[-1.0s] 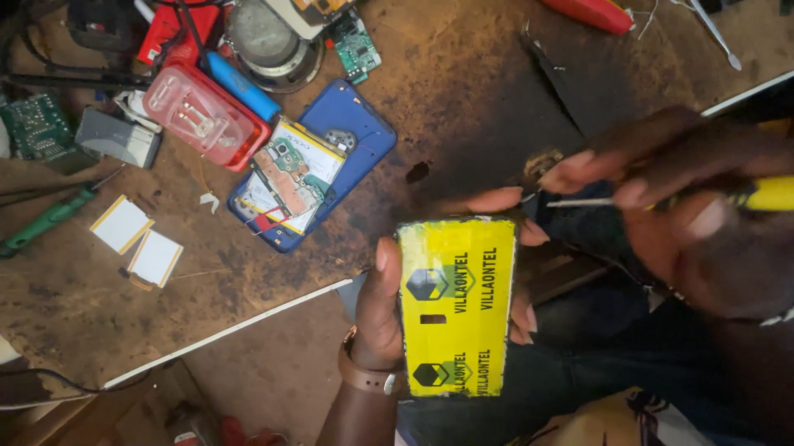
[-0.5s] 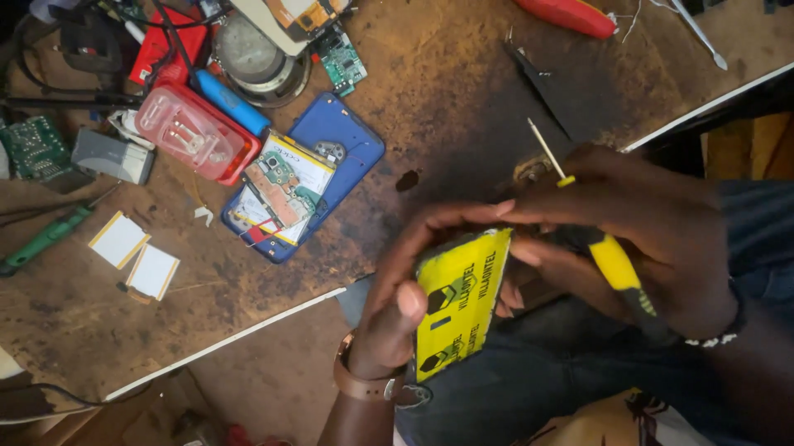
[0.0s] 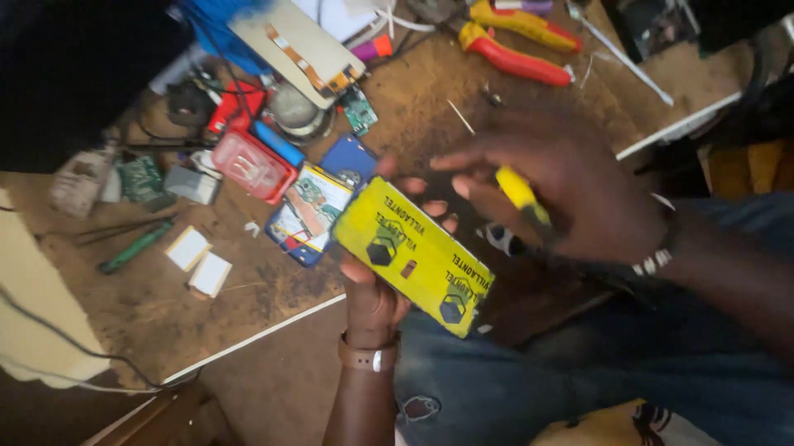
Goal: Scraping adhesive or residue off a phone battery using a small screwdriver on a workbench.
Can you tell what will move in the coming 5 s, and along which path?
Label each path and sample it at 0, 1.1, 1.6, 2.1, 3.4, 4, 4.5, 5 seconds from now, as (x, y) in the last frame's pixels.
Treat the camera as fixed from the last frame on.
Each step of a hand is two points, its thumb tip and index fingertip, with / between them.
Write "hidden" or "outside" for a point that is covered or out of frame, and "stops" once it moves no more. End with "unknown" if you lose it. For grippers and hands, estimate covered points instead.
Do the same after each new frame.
phone panel with yellow VILLAONTEL backing: (414, 256) (432, 214) (430, 213) (430, 216) (428, 217) (426, 225) (425, 225) (425, 214)
yellow and black screwdriver: (511, 182) (555, 294) (576, 275) (553, 246) (535, 242) (531, 233) (547, 207) (542, 284)
left hand: (350, 272)/(394, 169) (458, 281)/(442, 233) (462, 271)/(458, 231) (466, 275)/(456, 234) (462, 270)/(445, 227) (454, 273)/(414, 221) (481, 263)/(402, 218) (457, 261)/(431, 219)
right hand: (464, 185)/(435, 167) (477, 295)/(464, 273) (471, 293)/(473, 275) (465, 281)/(476, 277) (454, 270)/(462, 267) (454, 258)/(460, 258) (455, 229)/(463, 208) (455, 274)/(457, 253)

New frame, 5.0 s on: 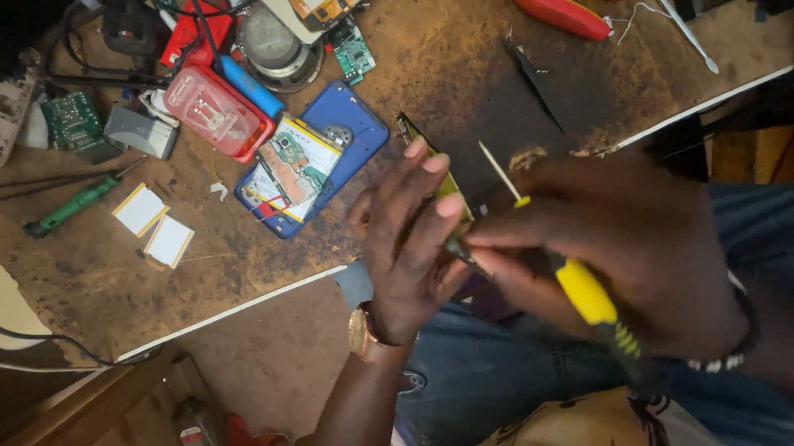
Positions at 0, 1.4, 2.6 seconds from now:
yellow and black screwdriver: (574, 279) (593, 286) (581, 202)
left hand: (474, 247)/(452, 198) (484, 264)/(483, 207) (488, 255)/(437, 197)
right hand: (473, 262)/(479, 238) (492, 235)/(506, 263) (488, 178)/(497, 136)

